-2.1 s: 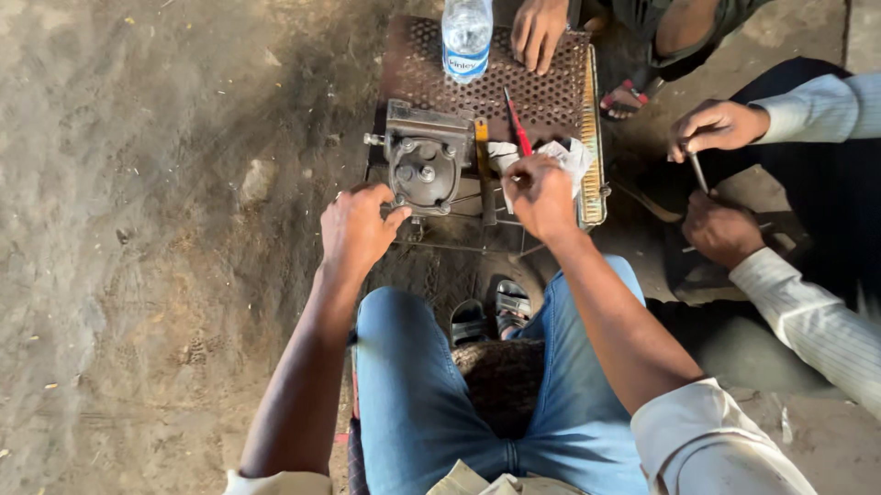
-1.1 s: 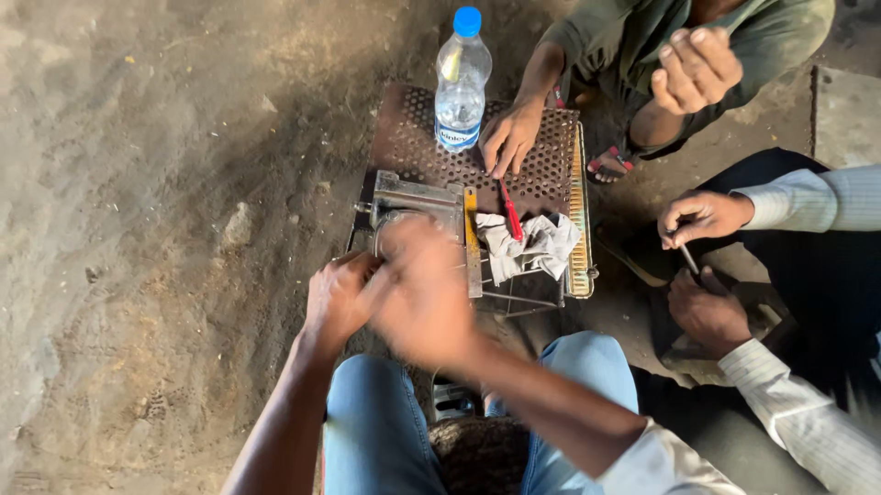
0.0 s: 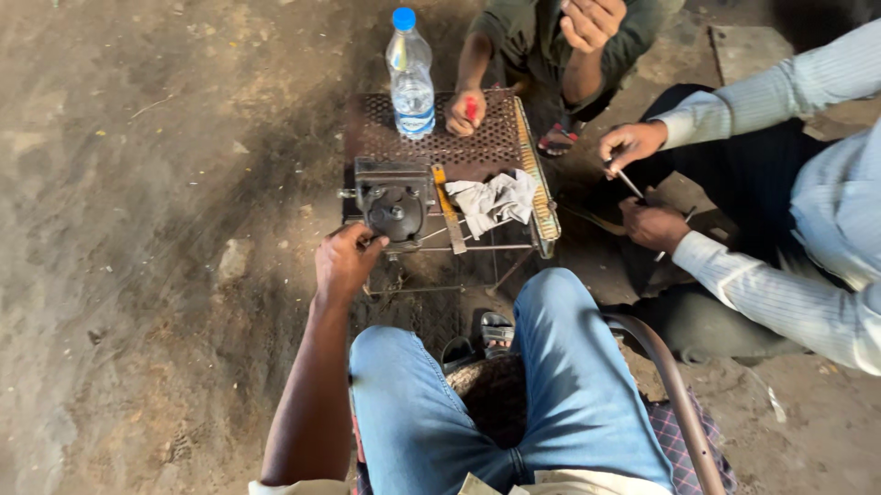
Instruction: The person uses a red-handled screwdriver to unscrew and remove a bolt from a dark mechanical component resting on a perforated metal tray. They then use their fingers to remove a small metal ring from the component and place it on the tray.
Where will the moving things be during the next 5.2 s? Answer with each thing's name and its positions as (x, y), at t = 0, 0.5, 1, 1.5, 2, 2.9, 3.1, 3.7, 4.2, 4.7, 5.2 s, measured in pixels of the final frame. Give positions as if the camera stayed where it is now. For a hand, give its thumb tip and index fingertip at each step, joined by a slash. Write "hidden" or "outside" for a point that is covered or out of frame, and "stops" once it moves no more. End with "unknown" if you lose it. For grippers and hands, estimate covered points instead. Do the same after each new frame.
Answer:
right hand: (639, 208)/(635, 198) (630, 211)/(635, 202) (502, 184)/(507, 168) (454, 203)/(478, 185) (427, 198)/(425, 186) (440, 256)/(430, 232) (432, 256)/(427, 232) (419, 255)/(425, 238) (417, 254)/(418, 230) (425, 251)/(418, 226) (423, 249)/(416, 229)

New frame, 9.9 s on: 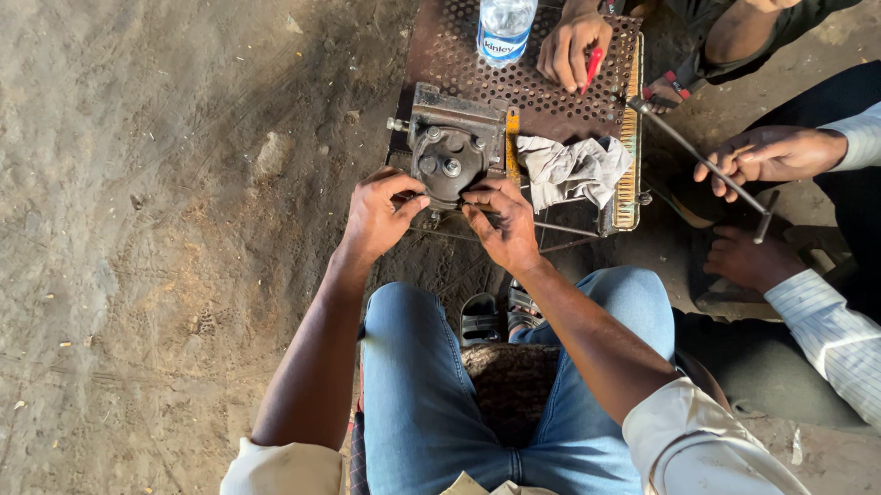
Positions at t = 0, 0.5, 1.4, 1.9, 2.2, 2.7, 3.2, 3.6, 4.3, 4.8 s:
right hand: (468, 210)/(468, 198) (464, 209)/(472, 202) (490, 176)/(488, 164) (475, 148)/(481, 136) (470, 149)/(474, 128) (475, 150)/(474, 127) (476, 148)/(472, 133) (472, 148)/(479, 135) (472, 146)/(482, 137) (477, 148)/(473, 134)

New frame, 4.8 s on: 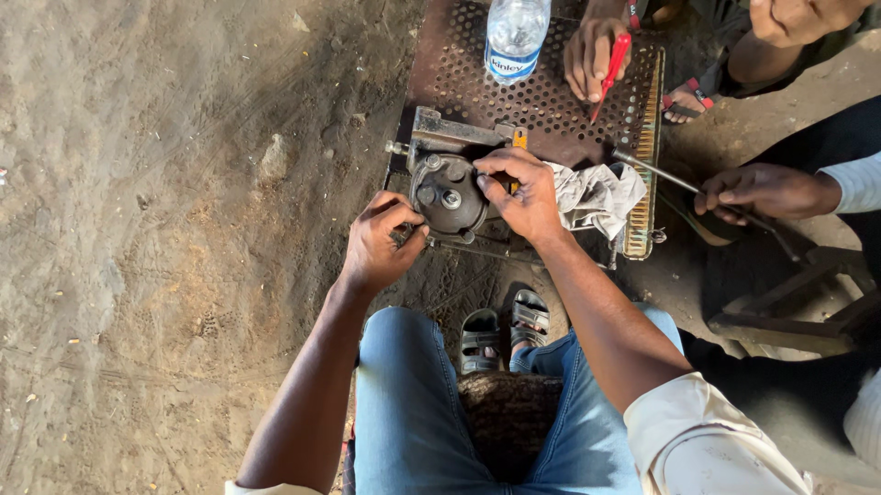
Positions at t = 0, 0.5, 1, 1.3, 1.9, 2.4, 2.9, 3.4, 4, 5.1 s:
left hand: (423, 229)/(418, 220) (424, 228)/(419, 221) (421, 230)/(418, 219) (421, 230)/(419, 220) (425, 230)/(419, 219) (441, 170)/(421, 155) (437, 162)/(439, 146) stops
right hand: (482, 180)/(479, 166) (477, 178)/(484, 168) (478, 173)/(492, 168) (476, 174)/(488, 171) (482, 171)/(495, 166) stops

